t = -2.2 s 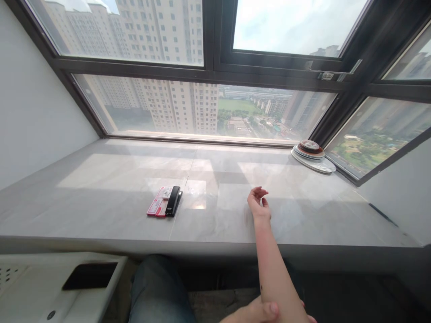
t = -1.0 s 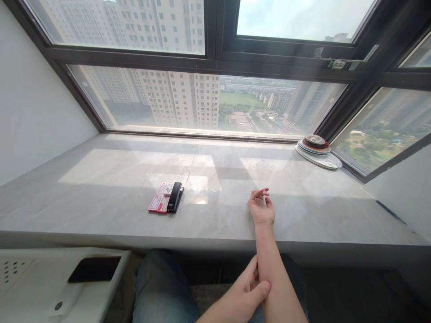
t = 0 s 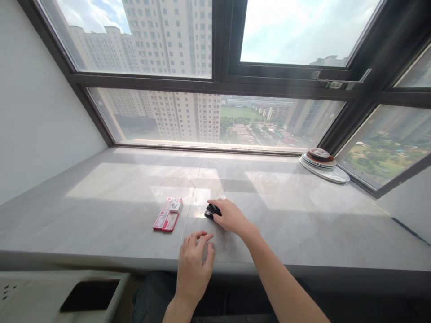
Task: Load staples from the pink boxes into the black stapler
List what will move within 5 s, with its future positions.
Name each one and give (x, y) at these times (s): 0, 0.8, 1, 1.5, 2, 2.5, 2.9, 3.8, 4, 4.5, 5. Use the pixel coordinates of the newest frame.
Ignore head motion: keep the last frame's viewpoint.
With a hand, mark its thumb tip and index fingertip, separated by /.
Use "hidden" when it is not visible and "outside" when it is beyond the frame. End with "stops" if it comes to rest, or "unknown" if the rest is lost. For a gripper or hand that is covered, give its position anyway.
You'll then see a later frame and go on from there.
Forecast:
black stapler: (213, 212) (246, 214) (246, 214) (246, 214) (246, 214) (246, 214) (246, 214) (246, 214) (245, 214) (239, 216) (239, 215)
pink staple box: (170, 223) (170, 223) (174, 220) (235, 237) (233, 236) (236, 237) (238, 240) (254, 245) (244, 239) stops
left hand: (209, 248)/(214, 238) (219, 231)/(216, 216) (188, 233)/(178, 221) (231, 244)/(233, 229) (230, 242)/(232, 225) (229, 242)/(232, 225) (228, 242)/(230, 224) (231, 228)/(231, 228) (226, 222)/(223, 214) (225, 225)/(223, 219) (225, 226)/(222, 219)
right hand: (216, 216)/(208, 203) (282, 215)/(273, 212) (279, 232)/(272, 227) (242, 232)/(245, 240) (239, 235)/(237, 238) (240, 235)/(238, 237) (238, 229)/(237, 231) (251, 241)/(246, 236) (248, 231)/(244, 228) (236, 218)/(233, 216) (233, 226)/(232, 221)

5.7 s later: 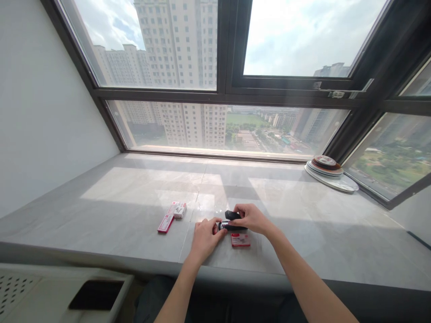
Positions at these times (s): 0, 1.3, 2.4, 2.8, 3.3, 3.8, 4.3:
black stapler: (233, 221) (237, 229) (238, 229) (238, 229) (239, 230) (240, 231) (247, 230)
pink staple box: (166, 223) (166, 223) (170, 235) (172, 238) (230, 237) (231, 239) (239, 240)
pink staple box: (172, 208) (172, 208) (171, 226) (171, 233) (230, 232) (230, 233) (239, 234)
small white staple box: (180, 210) (180, 210) (180, 210) (180, 210) (180, 210) (204, 211) (236, 219)
left hand: (226, 230)/(224, 224) (193, 221)/(189, 213) (182, 210)/(189, 200) (171, 243)/(173, 225) (233, 247)/(236, 221) (202, 208)/(202, 205) (235, 218)/(232, 219)
right hand: (231, 224)/(238, 220) (240, 226)/(241, 231) (240, 228)/(241, 232) (240, 228)/(240, 232) (241, 228)/(241, 231) (235, 250)/(243, 224) (243, 249)/(241, 229)

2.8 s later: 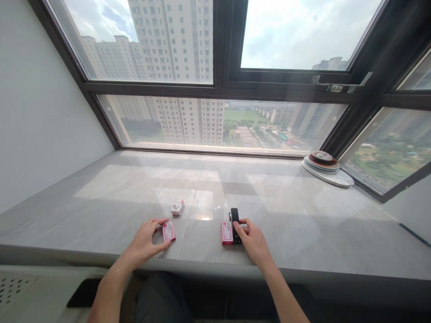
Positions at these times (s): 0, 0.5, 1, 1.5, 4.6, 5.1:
black stapler: (236, 225) (237, 226) (238, 227) (245, 226) (308, 217) (308, 217)
pink staple box: (227, 232) (227, 232) (227, 232) (246, 241) (299, 227) (299, 227)
pink staple box: (169, 236) (228, 233) (229, 235) (237, 236) (299, 224) (299, 224)
pink staple box: (168, 231) (228, 228) (228, 229) (237, 230) (300, 220) (300, 220)
small white staple box: (178, 208) (178, 208) (202, 208) (234, 215) (291, 207) (291, 207)
left hand: (169, 240)/(170, 223) (231, 244)/(233, 217) (199, 205)/(200, 202) (233, 214)/(230, 215) unknown
right hand: (237, 224)/(238, 228) (239, 224)/(238, 227) (233, 246)/(241, 220) (241, 245)/(239, 225) (256, 224)/(254, 227) (245, 229)/(245, 214)

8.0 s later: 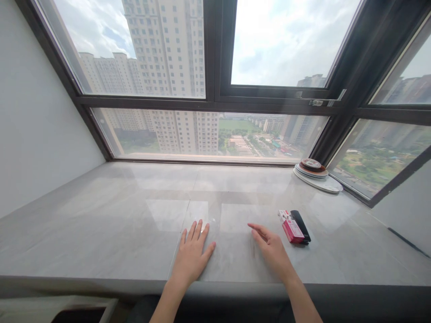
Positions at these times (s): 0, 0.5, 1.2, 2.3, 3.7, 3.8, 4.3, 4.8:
black stapler: (301, 226) (289, 225) (233, 229) (232, 233) (238, 230) stops
pink staple box: (293, 237) (282, 237) (210, 237) (206, 233) (228, 251) (228, 251) (226, 250) (232, 247)
pink staple box: (293, 233) (282, 233) (210, 232) (168, 242) stops
pink staple box: (294, 229) (283, 229) (210, 227) (181, 223) stops
small white staple box: (285, 215) (274, 216) (213, 215) (213, 208) stops
left hand: (213, 243)/(211, 225) (214, 243)/(212, 225) (215, 231)/(207, 225) (205, 235)/(204, 226) (217, 261)/(219, 253) (217, 261)/(218, 252) (219, 261)/(219, 247) (219, 259)/(218, 245)
right hand: (257, 231)/(253, 224) (287, 222)/(285, 232) (236, 225)/(231, 234) (234, 230)/(232, 229) (262, 229)/(257, 237) (250, 236)/(248, 247) (234, 243)/(237, 252) (240, 241)/(244, 244)

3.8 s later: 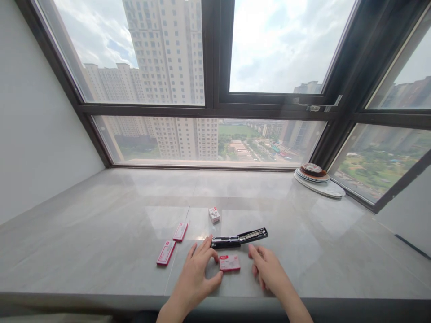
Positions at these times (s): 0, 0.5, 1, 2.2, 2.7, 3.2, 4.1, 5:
black stapler: (239, 240) (240, 238) (240, 238) (241, 238) (239, 240) (240, 239) (220, 241) (237, 245)
pink staple box: (229, 263) (227, 262) (233, 257) (221, 261) (229, 259) (231, 258) (191, 258) hidden
pink staple box: (181, 231) (181, 231) (181, 231) (181, 231) (181, 231) (181, 231) (181, 231) (200, 218)
left hand: (218, 273)/(218, 264) (219, 273)/(219, 258) (220, 272)/(219, 256) (218, 269)/(218, 257) (213, 258)/(211, 265) (222, 257)/(224, 249) (196, 262)/(192, 264) (215, 229)/(211, 213)
right hand: (251, 245)/(250, 258) (235, 254)/(238, 263) (241, 250)/(245, 255) (218, 244)/(217, 245) (244, 251)/(248, 261) (261, 237)/(260, 231) (221, 245)/(224, 238) (233, 236)/(234, 245)

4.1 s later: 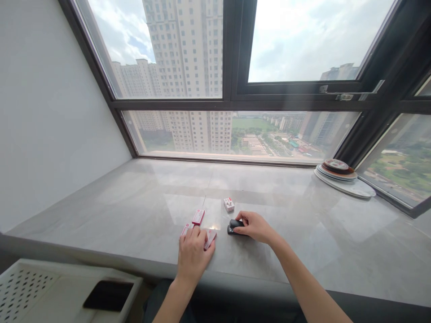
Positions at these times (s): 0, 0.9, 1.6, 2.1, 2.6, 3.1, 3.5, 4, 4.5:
black stapler: (236, 227) (252, 232) (230, 232) (212, 229) (191, 221) stops
pink staple box: (210, 238) hidden hidden hidden hidden (182, 228) stops
pink staple box: (186, 231) hidden hidden hidden hidden (174, 227) stops
pink staple box: (198, 216) (217, 206) hidden hidden hidden (180, 213) stops
small white staple box: (229, 205) (230, 206) (221, 222) (206, 218) (187, 211) stops
left hand: (214, 242)/(211, 243) (231, 216)/(227, 201) (220, 233)/(225, 220) (206, 229)/(211, 215) (184, 217)/(191, 208) (210, 229)/(216, 218) (232, 238)/(233, 221) stops
right hand: (237, 230)/(239, 224) (248, 223)/(249, 232) (230, 228)/(226, 226) (214, 226)/(211, 219) (192, 219)/(191, 213) (249, 223)/(249, 212) (254, 235)/(253, 220) stops

